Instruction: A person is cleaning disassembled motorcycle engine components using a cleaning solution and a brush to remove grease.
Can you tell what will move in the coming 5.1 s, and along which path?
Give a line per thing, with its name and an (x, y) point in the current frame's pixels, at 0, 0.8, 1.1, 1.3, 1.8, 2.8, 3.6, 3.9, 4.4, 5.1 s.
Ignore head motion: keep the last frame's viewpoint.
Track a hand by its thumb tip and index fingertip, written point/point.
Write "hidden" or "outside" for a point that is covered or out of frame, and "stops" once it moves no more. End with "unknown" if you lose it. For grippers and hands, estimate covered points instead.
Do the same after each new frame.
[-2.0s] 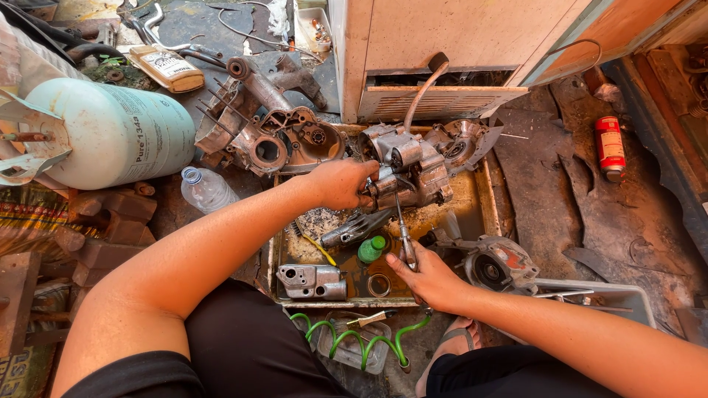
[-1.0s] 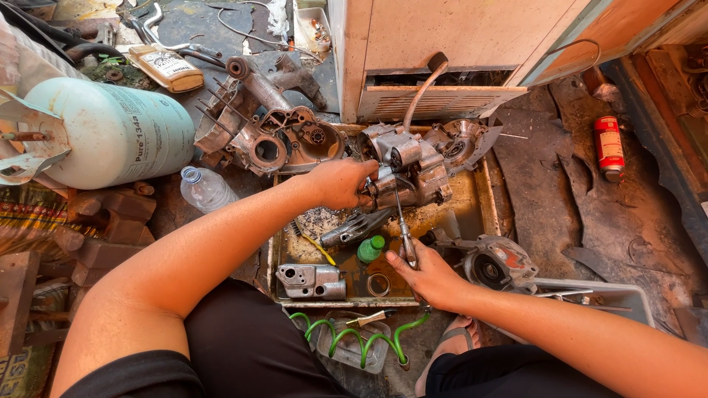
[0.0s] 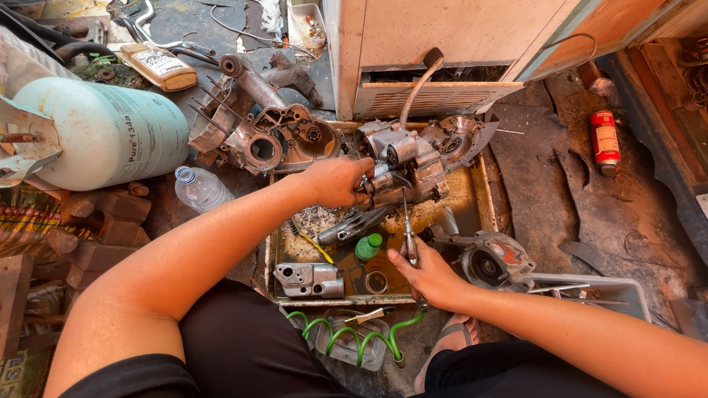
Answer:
metal air blow gun with green coiled hose: (410, 242) (408, 241) (407, 240) (408, 239) (409, 238) (419, 234) (392, 266) (386, 255) (384, 257) (383, 261)
left hand: (365, 201)/(366, 178) (365, 200)/(366, 177) (365, 200)/(366, 177) (364, 200)/(365, 177) (364, 200)/(365, 177) (364, 200)/(363, 177) (346, 217)/(336, 195) (356, 222)/(351, 181) (359, 217)/(351, 184) (359, 217)/(349, 186)
right hand: (391, 250)/(401, 262) (393, 250)/(399, 263) (393, 249)/(399, 262) (392, 247)/(400, 260) (393, 246)/(400, 259) (399, 241)/(406, 250) (378, 283)/(392, 290) (368, 268)/(384, 279) (367, 268)/(383, 281) (367, 273)/(384, 286)

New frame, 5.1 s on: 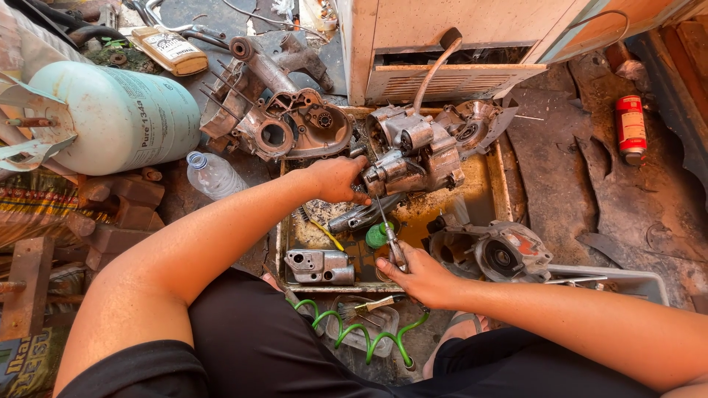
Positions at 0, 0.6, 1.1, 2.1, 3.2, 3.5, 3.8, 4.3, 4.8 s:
metal air blow gun with green coiled hose: (396, 249) (400, 246) (401, 244) (427, 249) (418, 247) (417, 247) (418, 247) stops
left hand: (372, 204)/(362, 172) (373, 204)/(361, 172) (373, 205)/(362, 172) (386, 197)/(371, 166) stops
right hand: (379, 261)/(396, 274) (381, 259)/(400, 274) (385, 255)/(400, 270) (408, 260)/(418, 268) (403, 259)/(413, 270) (401, 262)/(413, 271) (402, 259)/(414, 270) (404, 256)/(416, 269) (405, 254)/(417, 268)

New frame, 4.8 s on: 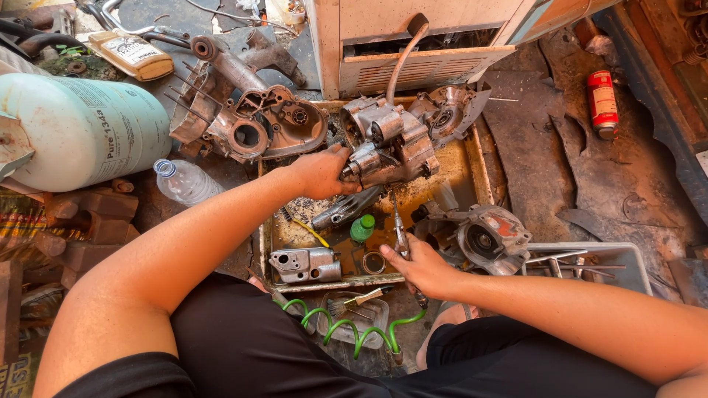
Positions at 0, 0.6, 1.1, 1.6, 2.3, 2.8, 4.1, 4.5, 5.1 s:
metal air blow gun with green coiled hose: (402, 237) (402, 236) (403, 232) (404, 232) (421, 228) stops
left hand: (362, 190)/(346, 159) (363, 190)/(346, 159) (363, 191)/(346, 160) (363, 190)/(346, 158) (371, 178)/(351, 158) stops
right hand: (384, 248)/(398, 260) (386, 246)/(397, 260) (387, 244)/(399, 258) (385, 243)/(399, 256) (401, 239)/(410, 248) (400, 234)/(409, 243) (404, 231)/(411, 243) stops

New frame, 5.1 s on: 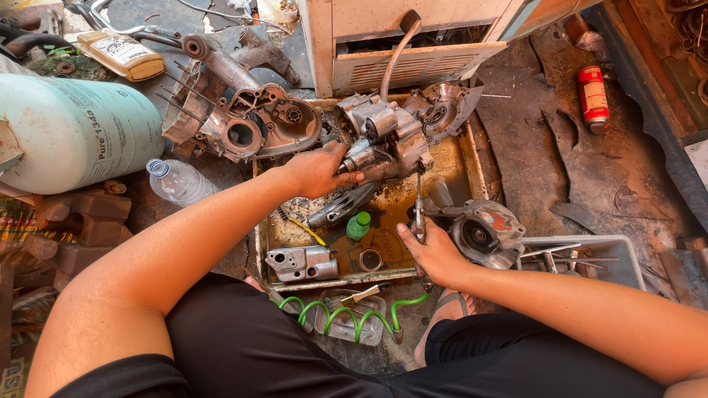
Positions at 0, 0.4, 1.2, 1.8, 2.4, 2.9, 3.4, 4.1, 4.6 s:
metal air blow gun with green coiled hose: (418, 219) (418, 219) (418, 221) (408, 224) (403, 220) (405, 218) (405, 228) (407, 217) (406, 215)
right hand: (402, 225)/(410, 239) (402, 228)/(410, 243) (400, 229)/(409, 245) (391, 239)/(405, 246) (388, 230)/(402, 241) (390, 226)/(405, 237) (385, 240)/(400, 248) (390, 227)/(399, 236) (392, 225)/(399, 234)

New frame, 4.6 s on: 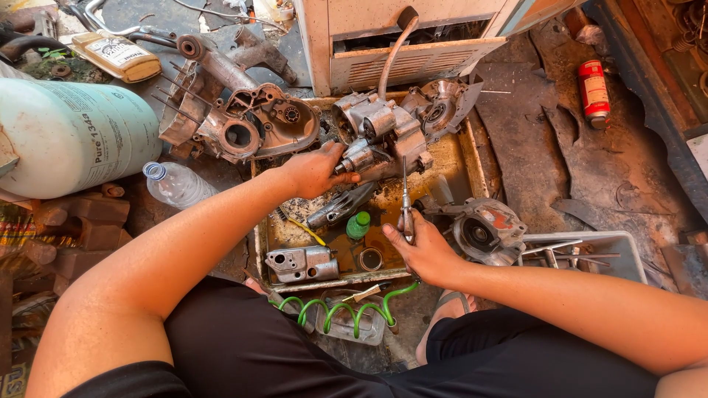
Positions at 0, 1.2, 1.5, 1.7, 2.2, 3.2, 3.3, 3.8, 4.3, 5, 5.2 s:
metal air blow gun with green coiled hose: (406, 216) (405, 214) (416, 205) (415, 205) (415, 211) (415, 215) (412, 219) (404, 219) (408, 214) (403, 218) (405, 213)

